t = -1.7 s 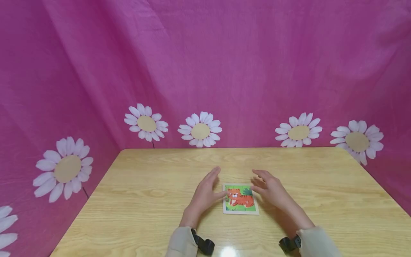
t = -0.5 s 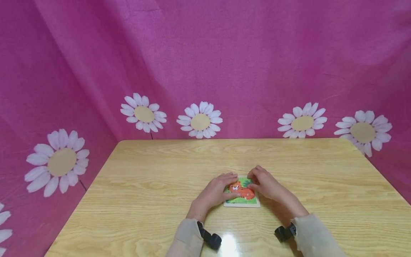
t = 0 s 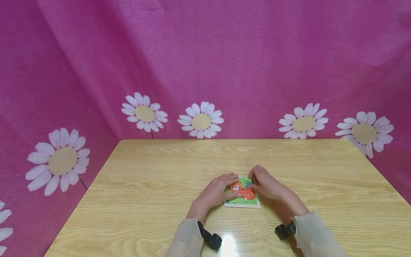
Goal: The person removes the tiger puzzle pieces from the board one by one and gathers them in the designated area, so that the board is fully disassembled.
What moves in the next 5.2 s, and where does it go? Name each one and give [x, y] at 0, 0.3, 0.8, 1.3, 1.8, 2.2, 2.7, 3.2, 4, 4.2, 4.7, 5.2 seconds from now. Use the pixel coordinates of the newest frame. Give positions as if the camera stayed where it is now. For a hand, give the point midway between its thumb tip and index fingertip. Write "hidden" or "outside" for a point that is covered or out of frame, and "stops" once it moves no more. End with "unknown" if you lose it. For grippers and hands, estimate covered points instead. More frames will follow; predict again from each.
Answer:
green and teal corner puzzle piece: [248, 183] [247, 182] [248, 182] [249, 182] [251, 182] [256, 182] [262, 182] [267, 181] [267, 182] [267, 182] [267, 183] hidden
right hand: [249, 179] [249, 179] [251, 177] [252, 176] [255, 176] [260, 176] [266, 176] [270, 175] [271, 177] [270, 178] [270, 178] [260, 180]

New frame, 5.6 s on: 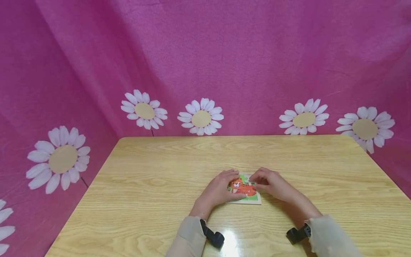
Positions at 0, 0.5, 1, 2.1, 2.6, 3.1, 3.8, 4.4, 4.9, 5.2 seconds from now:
orange tiger-back puzzle piece: [250, 188] [250, 188] [250, 189] [250, 188] [251, 188] [251, 188] [252, 186] [260, 183] [268, 182] [272, 181]
right hand: [252, 180] [251, 183] [251, 183] [251, 182] [252, 183] [251, 182] [255, 179] [262, 178] [269, 176] [272, 176]

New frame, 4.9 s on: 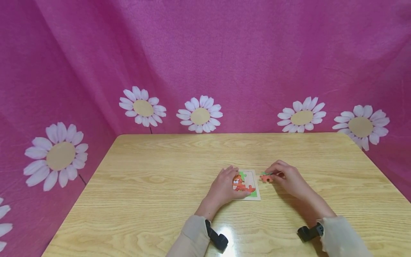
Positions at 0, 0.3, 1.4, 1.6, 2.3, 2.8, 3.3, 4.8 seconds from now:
orange tiger-back puzzle piece: [266, 178] [270, 178] [279, 176] [279, 176] [279, 176] [278, 175] hidden [280, 175]
right hand: [268, 173] [271, 173] [281, 171] [281, 171] [280, 170] [278, 170] [262, 179] [252, 187]

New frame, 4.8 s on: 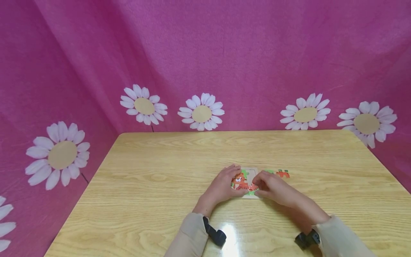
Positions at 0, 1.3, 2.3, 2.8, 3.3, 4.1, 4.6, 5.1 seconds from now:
orange and green corner puzzle piece: [253, 190] [255, 188] [270, 183] [279, 181] [288, 179] [299, 177] stops
right hand: [254, 185] [257, 181] [271, 177] [280, 175] [289, 173] [299, 170] stops

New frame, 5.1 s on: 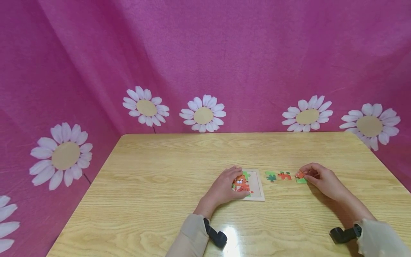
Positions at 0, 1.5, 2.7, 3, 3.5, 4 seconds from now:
right hand: [301, 171] [292, 170] [254, 172] [249, 173] stops

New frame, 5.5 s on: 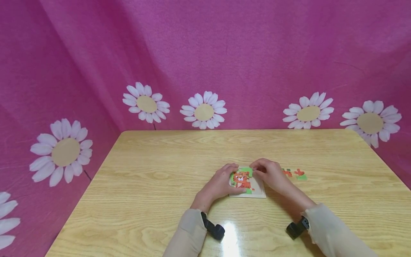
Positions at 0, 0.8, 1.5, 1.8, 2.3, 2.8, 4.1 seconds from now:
green puzzle piece with tiger ear: [246, 172] [256, 176] [266, 180] [270, 183] [273, 185] stops
right hand: [252, 167] [263, 171] [273, 177] [276, 179] stops

